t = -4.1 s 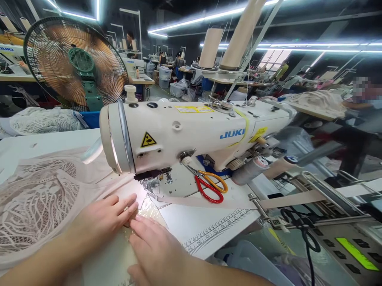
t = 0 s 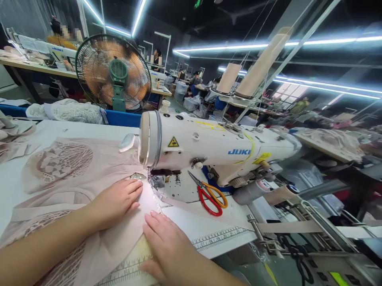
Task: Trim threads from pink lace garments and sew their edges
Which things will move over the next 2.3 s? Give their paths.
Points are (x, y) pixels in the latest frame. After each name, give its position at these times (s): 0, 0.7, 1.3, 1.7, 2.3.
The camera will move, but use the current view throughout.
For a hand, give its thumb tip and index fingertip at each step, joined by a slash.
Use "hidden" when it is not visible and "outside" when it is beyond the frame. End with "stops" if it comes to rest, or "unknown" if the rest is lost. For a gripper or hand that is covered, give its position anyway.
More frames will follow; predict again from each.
pink lace bra: (75, 200) (76, 198) (79, 194) (82, 191) (81, 188)
left hand: (139, 201)/(143, 190) (141, 196)/(146, 185) (142, 196)/(146, 188) (143, 195)/(146, 187) (142, 218)/(148, 213)
right hand: (140, 270)/(142, 227) (143, 257)/(142, 222) (146, 252)/(146, 220) (146, 250)/(148, 219) (142, 244)/(145, 210)

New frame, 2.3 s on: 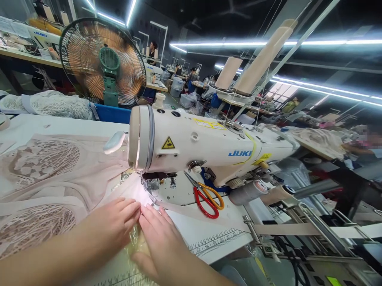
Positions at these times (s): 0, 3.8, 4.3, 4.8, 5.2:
pink lace bra: (60, 195) (68, 148) stops
pink lace bra: hidden hidden (31, 256) (39, 232) (20, 234)

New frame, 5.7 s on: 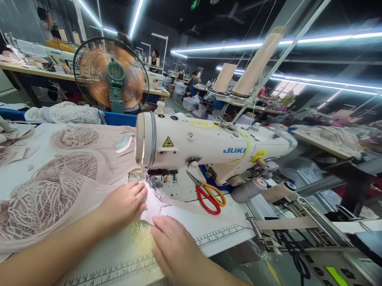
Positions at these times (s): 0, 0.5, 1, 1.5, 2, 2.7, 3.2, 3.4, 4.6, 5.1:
pink lace bra: (57, 211) (58, 208) (60, 205) (65, 200) (69, 193) (71, 190) (73, 186) (71, 185) (14, 257) (47, 233)
left hand: (144, 203)/(145, 193) (145, 196)/(146, 191) (144, 199)/(147, 190) (144, 204)/(149, 203) (140, 199)/(146, 201) (135, 200)/(146, 200) (134, 184)/(142, 188) (133, 182)/(140, 184) outside/(15, 210) (46, 194)/(41, 191)
right hand: (156, 247)/(149, 231) (155, 245)/(149, 230) (154, 243)/(148, 227) (145, 236)/(143, 219) (143, 236)/(142, 216) (144, 236)/(143, 219) (144, 236)/(143, 221) (145, 235)/(144, 220) outside (151, 214)/(146, 220)

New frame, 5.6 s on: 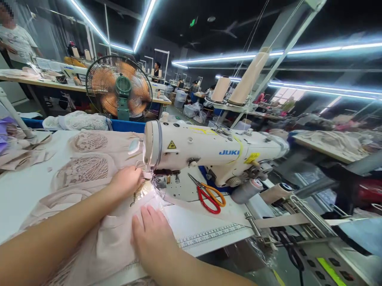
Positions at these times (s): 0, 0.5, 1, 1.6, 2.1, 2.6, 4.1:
pink lace bra: (93, 207) (94, 198) (92, 195) (94, 190) (93, 191) (97, 190) (101, 180)
left hand: (144, 179)/(140, 177) (145, 177)/(142, 179) (145, 200)/(151, 193) (146, 197)/(151, 190) (148, 198)/(152, 188) (148, 197)/(152, 187) (144, 196)/(154, 195)
right hand: (130, 233)/(132, 216) (135, 223)/(136, 204) (152, 236)/(151, 214) (153, 233)/(153, 212) (154, 233)/(153, 213) (157, 230)/(156, 211) (159, 226)/(158, 210)

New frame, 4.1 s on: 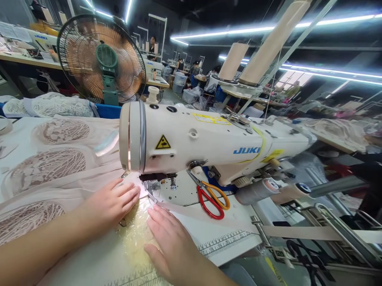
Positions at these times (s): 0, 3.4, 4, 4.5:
pink lace bra: (57, 195) (75, 149) stops
pink lace bra: hidden (45, 239) (26, 226) (22, 222)
left hand: (129, 203)/(143, 200) (30, 204)/(38, 196) (134, 220)/(137, 199) (140, 203)/(138, 193)
right hand: (146, 248)/(146, 222) (137, 211)/(131, 214) (154, 263)/(147, 241) (147, 256)/(144, 233)

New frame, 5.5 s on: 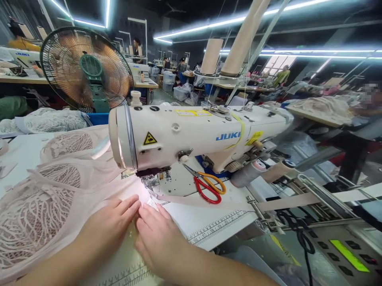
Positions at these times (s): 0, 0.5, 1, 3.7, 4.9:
pink lace bra: (48, 218) (48, 218) (49, 214) (61, 222) (59, 213)
left hand: (125, 218)/(141, 206) (129, 212)/(143, 204) (129, 203)/(140, 195) unknown
right hand: (133, 244)/(133, 220) (138, 245)/(136, 227) (139, 245)/(135, 226) (117, 264)/(113, 231) (145, 247)/(143, 225)

